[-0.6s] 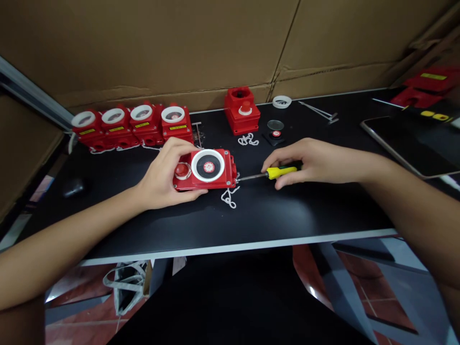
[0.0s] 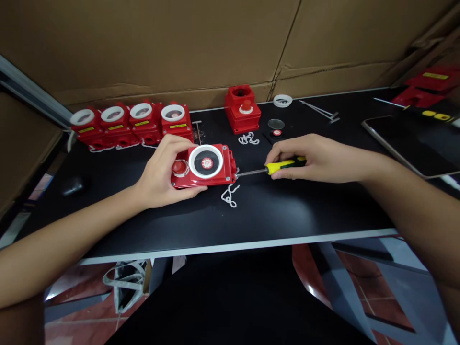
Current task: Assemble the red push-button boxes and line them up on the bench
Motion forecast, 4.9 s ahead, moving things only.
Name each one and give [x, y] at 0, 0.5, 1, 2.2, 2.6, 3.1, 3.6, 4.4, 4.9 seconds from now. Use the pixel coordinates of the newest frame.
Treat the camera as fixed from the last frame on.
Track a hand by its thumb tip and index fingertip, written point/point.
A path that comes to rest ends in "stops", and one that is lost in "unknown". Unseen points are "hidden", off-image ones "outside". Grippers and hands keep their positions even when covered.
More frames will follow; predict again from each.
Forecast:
right hand: [268, 181]/[269, 173] [267, 185]/[266, 170] [267, 180]/[267, 174] [270, 176]/[263, 170] [270, 185]/[269, 170] [271, 175]/[262, 170] [269, 183]/[271, 172] [270, 180]/[260, 168] [273, 173]/[265, 166]

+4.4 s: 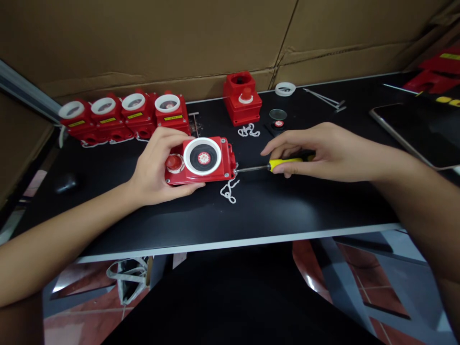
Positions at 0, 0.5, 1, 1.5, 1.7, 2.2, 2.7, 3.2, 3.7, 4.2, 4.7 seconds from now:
red push-button box with white ring: [200, 161] [199, 156] [183, 154] [171, 162] stops
yellow and green screwdriver: [275, 166] [276, 160] [280, 154] [289, 158] stops
white string: [229, 190] [229, 190] [229, 190] [229, 190] [222, 184] [233, 188] [192, 174] [202, 192] [222, 185] [220, 177] [222, 172]
small metal hammer: [325, 97] [325, 97] [325, 97] [325, 97] [325, 97] [325, 97] [325, 97] [326, 90] [337, 66] [230, 156] [231, 171]
left hand: [203, 182]/[201, 142] [203, 177]/[198, 137] [188, 179]/[179, 135] [204, 184]/[209, 171] [225, 190]/[229, 184] [228, 191]/[235, 190] [179, 139]/[171, 131] [214, 168]/[214, 178] [234, 184]/[234, 190] [231, 175]/[220, 191] [229, 175]/[224, 187]
right hand: [271, 174]/[261, 162] [274, 167]/[266, 160] [276, 166]/[278, 157] [285, 135]/[291, 134] [303, 81]/[307, 86] [303, 88]/[298, 91] [316, 83]/[310, 80] [306, 105]/[312, 97] [308, 83]/[307, 85] [252, 156]/[242, 163] [245, 170]/[239, 174]

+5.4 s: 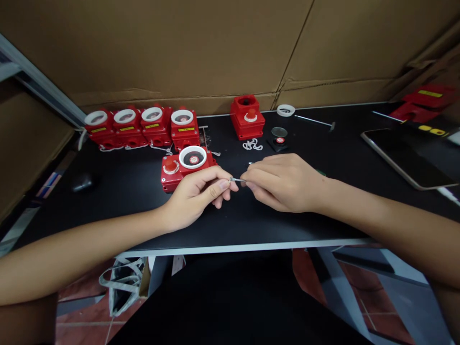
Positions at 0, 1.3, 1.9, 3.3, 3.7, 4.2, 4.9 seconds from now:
white string: [231, 180] [231, 185] [235, 195] [241, 219] [238, 221] [232, 223] [231, 228]
small metal hammer: [239, 180] [240, 184] [243, 193] [246, 218] [246, 216] [242, 199] [239, 179]
left hand: [241, 183]/[233, 194] [242, 188]/[233, 178] [247, 196]/[232, 198] [241, 217]/[235, 227] [234, 216]/[237, 226] [225, 218]/[231, 229] [226, 226]/[228, 234]
right hand: [247, 182]/[245, 185] [246, 183]/[254, 189] [249, 190]/[266, 197] [247, 212]/[264, 215] [246, 211]/[265, 212] [239, 217]/[254, 215] [245, 181]/[255, 184]

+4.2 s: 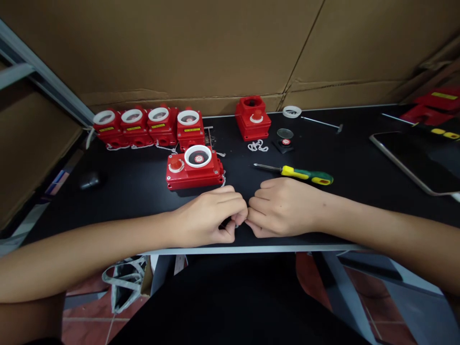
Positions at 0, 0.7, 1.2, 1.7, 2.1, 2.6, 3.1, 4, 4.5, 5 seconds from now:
white string: [237, 224] [237, 229] [242, 209] [237, 194] [240, 194] [242, 190] [246, 191] [242, 195] [244, 200] [244, 200]
small metal hammer: [247, 200] [244, 180] [241, 182] stops
left hand: [229, 218]/[236, 230] [231, 227]/[234, 235] [234, 209]/[235, 217] [233, 210]/[241, 189] [232, 212]/[246, 195] [233, 206]/[245, 211] [235, 207]/[247, 215] [238, 195]/[241, 198] [243, 206]/[248, 211] [247, 207]/[248, 209]
right hand: [244, 218]/[259, 217] [250, 182]/[260, 185] [242, 206]/[241, 198] [244, 185]/[241, 185] [250, 182]/[246, 182] [253, 174]/[249, 175] [257, 173]/[254, 178] [250, 204]/[255, 208] [247, 199]/[257, 203] [248, 197]/[255, 202]

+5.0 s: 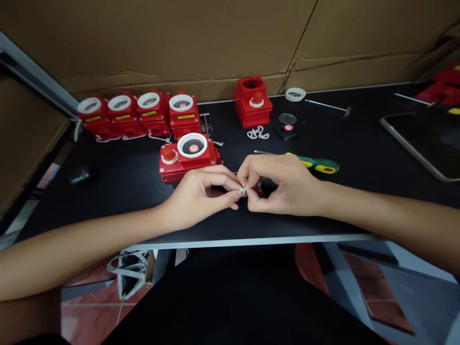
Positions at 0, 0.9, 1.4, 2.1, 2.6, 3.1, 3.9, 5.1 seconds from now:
white string: [243, 192] [239, 186] [238, 181] [239, 187] [236, 188] [236, 187] [235, 190] [242, 176]
left hand: [246, 199]/[247, 201] [261, 198]/[237, 198] [257, 187]/[236, 192] [245, 195]/[235, 199] [241, 196]/[235, 189] [238, 191]/[239, 190] [231, 187]/[231, 188] [240, 188]/[237, 188]
right hand: [247, 189]/[255, 194] [240, 190]/[246, 189] [244, 185]/[234, 186] [247, 185]/[244, 190] [236, 195]/[241, 198] [236, 203]/[239, 197] [233, 205]/[241, 201] [238, 172]/[239, 175]

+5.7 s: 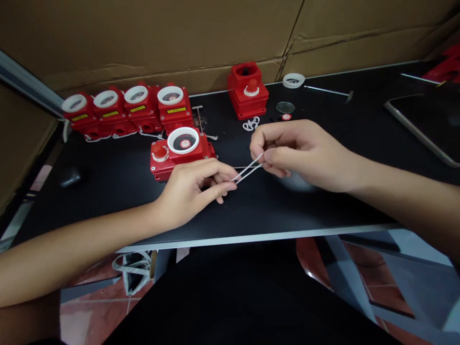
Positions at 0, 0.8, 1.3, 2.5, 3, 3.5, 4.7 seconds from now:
white string: [248, 170] [241, 168] [234, 169] [237, 192] [236, 185] [235, 182] [231, 179]
left hand: [239, 187]/[236, 184] [237, 192]/[234, 199] [229, 181]/[246, 177] [244, 200]/[243, 199] [251, 194]/[239, 194] [249, 189]/[238, 190] [243, 185]/[239, 176]
right hand: [247, 165]/[262, 165] [232, 155]/[250, 153] [240, 164]/[241, 167] [248, 189]/[250, 197] [240, 188]/[242, 186] [240, 183]/[239, 187] [228, 185]/[240, 191]

